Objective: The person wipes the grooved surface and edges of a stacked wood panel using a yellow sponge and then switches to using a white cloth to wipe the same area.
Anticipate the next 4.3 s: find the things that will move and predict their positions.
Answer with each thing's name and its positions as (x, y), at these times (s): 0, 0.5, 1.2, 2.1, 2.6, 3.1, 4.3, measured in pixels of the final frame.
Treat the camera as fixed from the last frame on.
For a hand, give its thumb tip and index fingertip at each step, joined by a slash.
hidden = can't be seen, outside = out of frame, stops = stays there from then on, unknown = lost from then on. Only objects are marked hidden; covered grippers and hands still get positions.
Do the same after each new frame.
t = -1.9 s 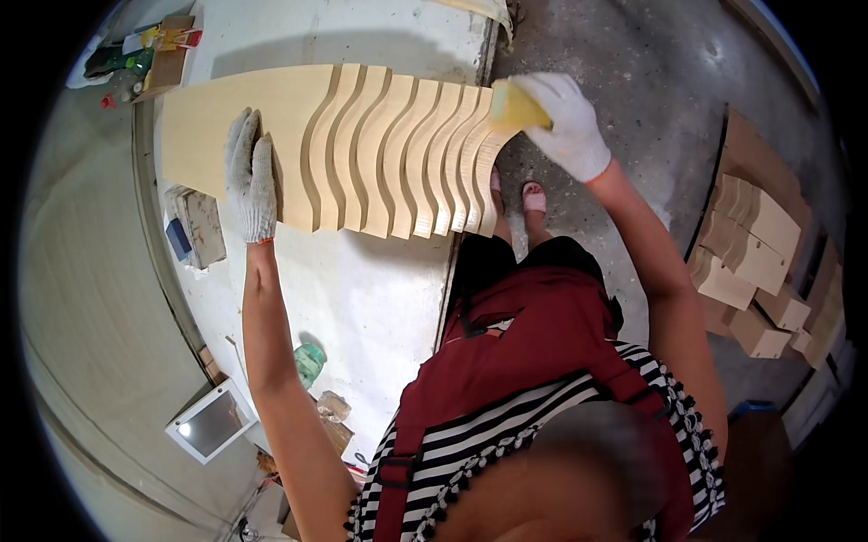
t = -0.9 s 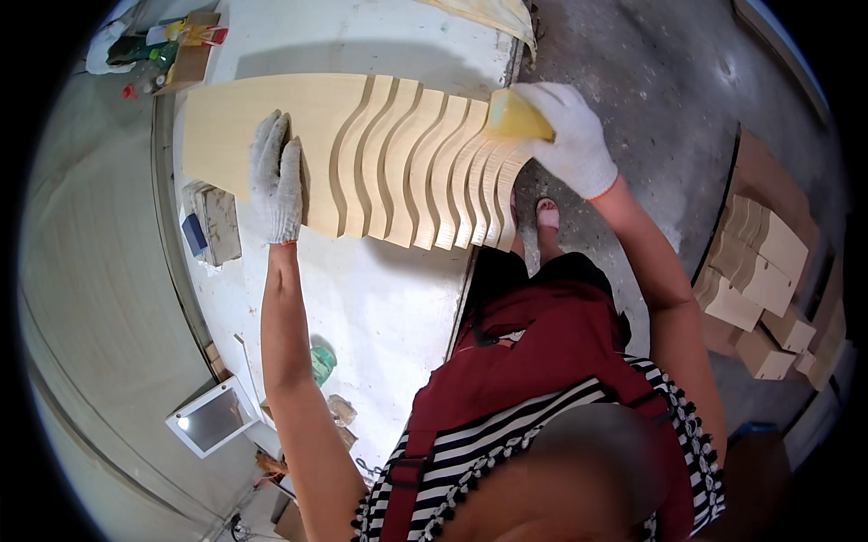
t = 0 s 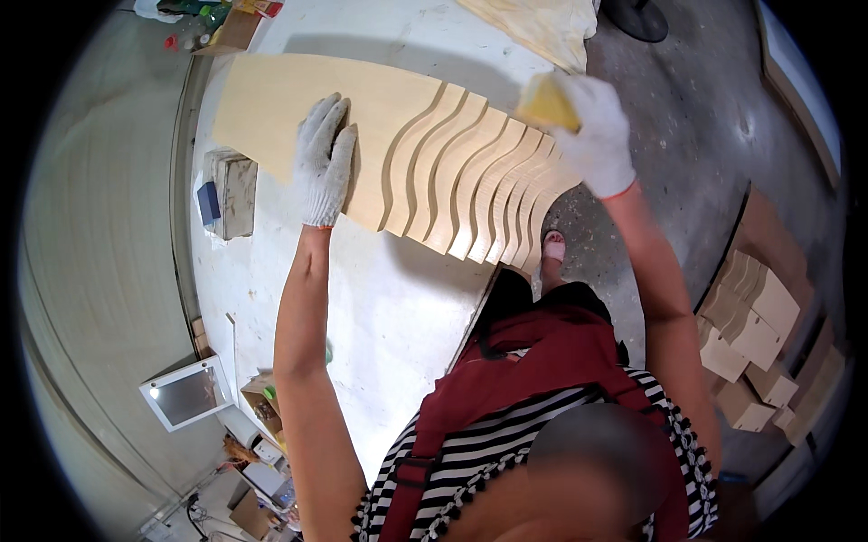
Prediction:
yellow sponge: (548, 103) (536, 62) (503, 44) (481, 173) (492, 205) (468, 257) (482, 164)
left hand: (349, 134)/(343, 107) (353, 132)/(345, 108) (364, 124)/(354, 101) (362, 115)/(358, 94) (360, 113)/(357, 94) (366, 111)/(363, 90) (362, 122)/(356, 98)
right hand: (549, 127)/(548, 82) (528, 86)/(528, 42) (490, 67)/(489, 27) (469, 224)/(446, 180) (478, 243)/(464, 207) (466, 276)/(445, 243) (474, 203)/(457, 159)

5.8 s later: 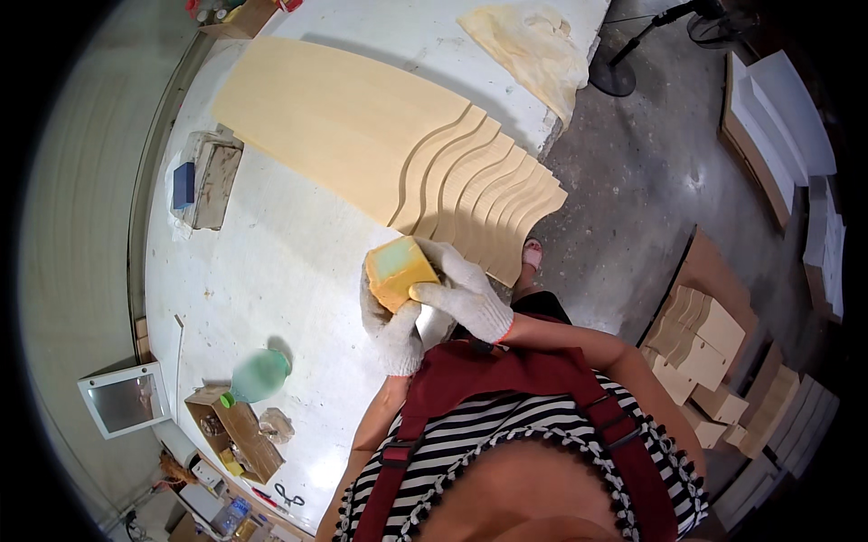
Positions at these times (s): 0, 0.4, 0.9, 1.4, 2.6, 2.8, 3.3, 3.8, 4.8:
yellow sponge: (400, 271) (303, 285) (293, 283) stops
off-white cloth: (532, 51) (532, 51) (543, 64) (436, 95) (455, 152) (428, 186) (529, 175) (448, 175) (478, 193)
left hand: (419, 306)/(384, 259) (302, 294)/(283, 282) (283, 242)/(247, 245) (353, 145)/(315, 165) (354, 145)/(311, 171) (353, 143)/(309, 172) (352, 145)/(309, 166) stops
right hand: (416, 288)/(412, 240) (534, 73)/(553, 43) (568, 69)/(571, 54) (427, 157)/(423, 109) (457, 171)/(454, 146) (441, 216)/(427, 190) (520, 172)/(513, 146) (457, 211)/(440, 185) (466, 239)/(454, 213)

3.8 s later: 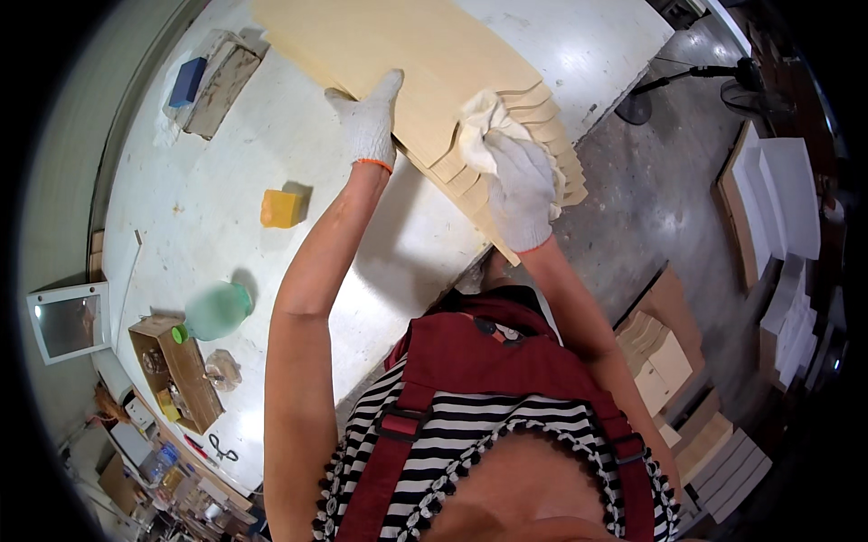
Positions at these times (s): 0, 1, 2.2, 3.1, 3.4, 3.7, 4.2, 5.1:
off-white cloth: (496, 135) (520, 162) (504, 237) (522, 222) (550, 252) (576, 172) (536, 222) (572, 197)
left hand: (398, 76)/(336, 88) (396, 76)/(341, 84) (389, 74)/(344, 76) (405, 111)/(410, 105) (409, 117)/(419, 113) (412, 126)/(425, 122) stops
right hand: (493, 173)/(486, 143) (490, 204)/(488, 175) (489, 264)/(481, 238) (494, 258)/(490, 228) (555, 258)/(551, 242) (541, 174)/(572, 152) (497, 275)/(496, 248) (525, 226)/(533, 196)

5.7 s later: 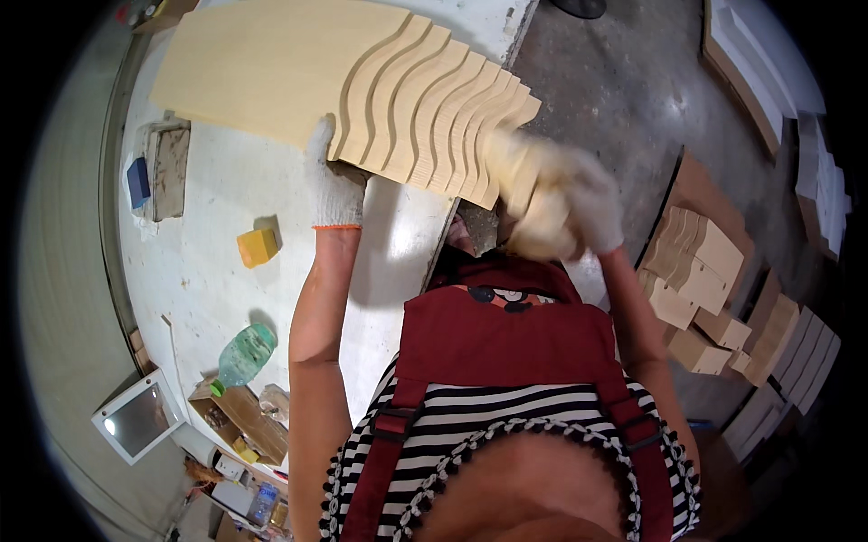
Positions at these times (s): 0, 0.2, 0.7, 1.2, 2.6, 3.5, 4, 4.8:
off-white cloth: (534, 194) (538, 96) (513, 131) (545, 154) (525, 124) (500, 155) (585, 139) (529, 110)
left hand: (316, 124)/(338, 111) (317, 125)/(340, 111) (316, 125)/(337, 112) (313, 127)/(334, 116) (314, 126)/(332, 115) (309, 131)/(328, 119) (307, 136)/(323, 125) (303, 132)/(320, 120)
right hand: (546, 186)/(540, 163) (516, 120)/(515, 93) (497, 195)/(483, 162) (557, 137)/(552, 112) (515, 137)/(526, 102) (492, 181)/(486, 155) (587, 116)/(590, 101) (500, 167)/(503, 138)

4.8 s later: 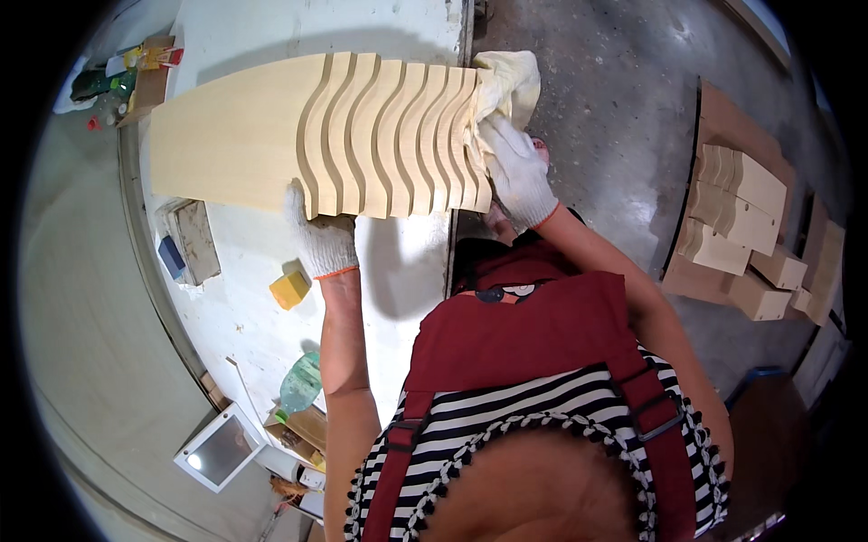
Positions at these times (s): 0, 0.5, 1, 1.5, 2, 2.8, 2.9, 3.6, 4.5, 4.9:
off-white cloth: (502, 95) (533, 183) (494, 86) (492, 181) (459, 140) (471, 73) (465, 78) (449, 175) (350, 107) (307, 152)
left hand: (289, 188)/(304, 169) (284, 194)/(299, 175) (284, 195)/(298, 175) (286, 193)/(301, 172) (284, 199)/(299, 178) (297, 193)/(310, 171) (300, 187)/(312, 168) (304, 181)/(312, 162) (252, 175)/(266, 174) (256, 152)/(263, 180)
right hand: (490, 163)/(484, 132) (548, 180)/(535, 159) (472, 122)/(493, 85) (507, 229)/(493, 212) (445, 156)/(441, 131) (387, 98)/(396, 50) (393, 111)/(397, 65) (456, 163)/(443, 131) (340, 81)/(324, 53) (315, 201)/(283, 184)

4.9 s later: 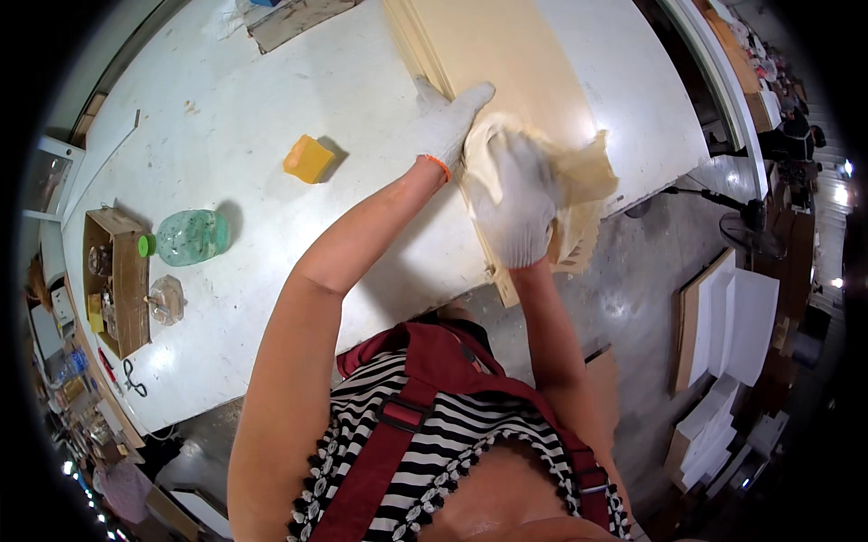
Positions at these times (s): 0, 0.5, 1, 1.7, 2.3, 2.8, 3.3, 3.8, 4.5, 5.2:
yellow sponge: (308, 159) (308, 159) (308, 159) (315, 161) (484, 282) (573, 316) (587, 285) (536, 299) (530, 318) (542, 289)
off-white cloth: (542, 173) (644, 240) (620, 172) (624, 184) stops
left hand: (488, 91)/(420, 84) (476, 103)/(426, 88) (335, 178)/(264, 168) (319, 165)/(269, 163) (463, 300)/(433, 220) (417, 158)/(399, 125) (475, 132)/(472, 121) (475, 131)/(475, 123) (477, 140)/(463, 114) (481, 139)/(475, 124)
right hand: (476, 179)/(494, 146) (685, 251)/(689, 215) (633, 191)/(637, 180) (522, 296)/(525, 283) (455, 308)/(494, 255) (560, 316)/(579, 309) (569, 283)/(591, 279) (519, 301)/(536, 285) (514, 321)/(524, 302) (524, 293)/(542, 276)

